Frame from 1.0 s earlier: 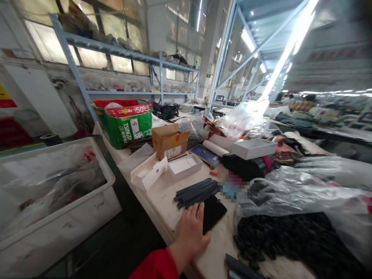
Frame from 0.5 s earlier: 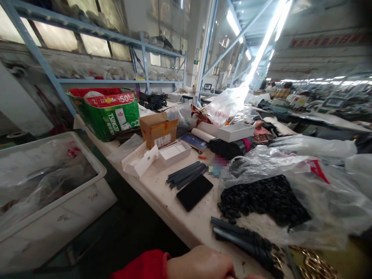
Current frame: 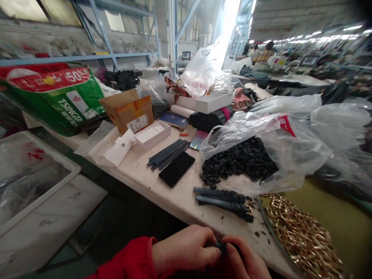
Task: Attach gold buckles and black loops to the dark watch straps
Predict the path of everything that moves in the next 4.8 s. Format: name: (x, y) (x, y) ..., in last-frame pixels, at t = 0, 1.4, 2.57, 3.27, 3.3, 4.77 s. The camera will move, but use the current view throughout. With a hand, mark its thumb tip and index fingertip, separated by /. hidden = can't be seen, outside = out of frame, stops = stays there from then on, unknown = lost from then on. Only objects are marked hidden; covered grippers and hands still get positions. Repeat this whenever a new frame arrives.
dark watch strap with gold buckle: (220, 246) outside (233, 265) outside outside hidden
left hand: (216, 254)/(218, 258) outside (229, 268)/(229, 272) outside outside (193, 189)/(192, 176)

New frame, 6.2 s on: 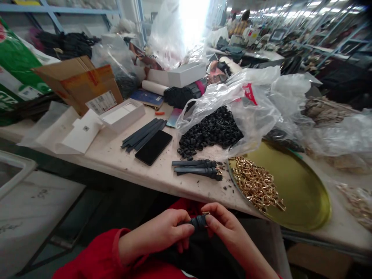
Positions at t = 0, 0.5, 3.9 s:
left hand: (195, 230)/(190, 236) (195, 230)/(192, 235) (200, 154)/(190, 137)
right hand: (206, 216)/(203, 214) (214, 226)/(211, 218) unknown

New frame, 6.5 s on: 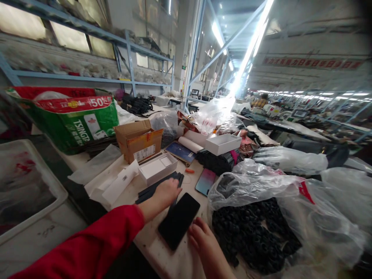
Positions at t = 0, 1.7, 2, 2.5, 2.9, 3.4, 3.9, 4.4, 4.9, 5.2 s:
black smartphone: (179, 220) (204, 183) stops
dark watch strap: hidden (173, 210) (177, 213) outside outside outside outside outside outside outside
left hand: (180, 192)/(177, 190) (184, 194)/(184, 190) (165, 222)/(171, 217) outside outside outside/(217, 271) outside unknown
right hand: (192, 224)/(193, 215) (211, 196)/(208, 190) (200, 260)/(196, 242) outside outside/(245, 275) outside outside outside outside outside

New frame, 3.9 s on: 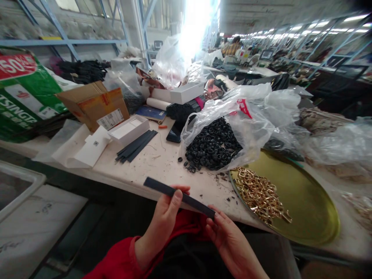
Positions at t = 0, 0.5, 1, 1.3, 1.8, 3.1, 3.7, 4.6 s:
dark watch strap: (180, 197) (200, 248) (211, 224) (212, 207) (217, 229) (221, 196) (210, 205) (209, 209)
small black loop: (213, 194) (224, 210) (222, 200) (227, 203) (220, 227) hidden hidden hidden
gold buckle: hidden hidden hidden hidden hidden hidden (224, 211) (217, 202)
left hand: (179, 193)/(185, 190) (213, 253)/(222, 244) (208, 238)/(212, 226) (213, 213)/(214, 222) (219, 233)/(215, 249) (224, 195)/(218, 202) (225, 209)/(221, 215) (215, 211)/(214, 223)
right hand: (214, 214)/(211, 207) (228, 208)/(224, 202) (224, 200)/(221, 196) (231, 203)/(227, 199) (221, 229)/(218, 225) (253, 187)/(251, 189) (228, 217)/(220, 203) (220, 202)/(214, 196)

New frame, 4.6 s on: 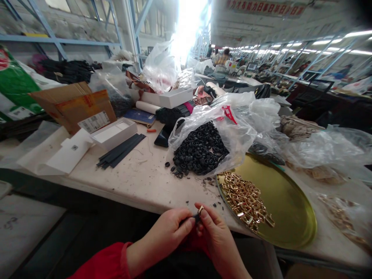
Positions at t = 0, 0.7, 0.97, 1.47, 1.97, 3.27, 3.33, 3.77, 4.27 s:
dark watch strap: (191, 219) (199, 227) (199, 234) (200, 226) (185, 190) (188, 221) (189, 222) (184, 214) (189, 227)
gold buckle: (200, 211) (197, 225) (195, 235) (191, 225) hidden (183, 217) (184, 217) (193, 214) (205, 229)
left hand: (196, 221)/(195, 235) (197, 238)/(194, 244) (198, 240)/(191, 245) (196, 230)/(186, 234) (184, 193)/(185, 197) (184, 224)/(187, 213) (185, 223)/(185, 213) (187, 219)/(185, 218) (194, 232)/(193, 231)
right hand: (202, 211)/(197, 205) (200, 227)/(196, 218) (202, 232)/(198, 232) (197, 228)/(197, 233) (205, 171)/(203, 173) unknown

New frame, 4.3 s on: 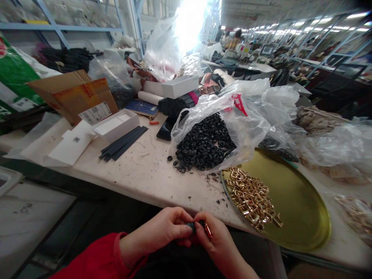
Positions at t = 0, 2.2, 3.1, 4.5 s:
dark watch strap: (190, 227) (174, 188) (176, 192) (176, 192)
dark watch strap: hidden hidden (141, 250) (190, 208)
gold buckle: (208, 229) hidden (201, 190) (201, 190)
left hand: (196, 233)/(194, 230) (154, 161)/(153, 164) (177, 242)/(171, 232) (185, 214)/(187, 223)
right hand: (196, 226)/(194, 229) (189, 186)/(189, 185) (197, 216)/(197, 221) (208, 193)/(207, 196)

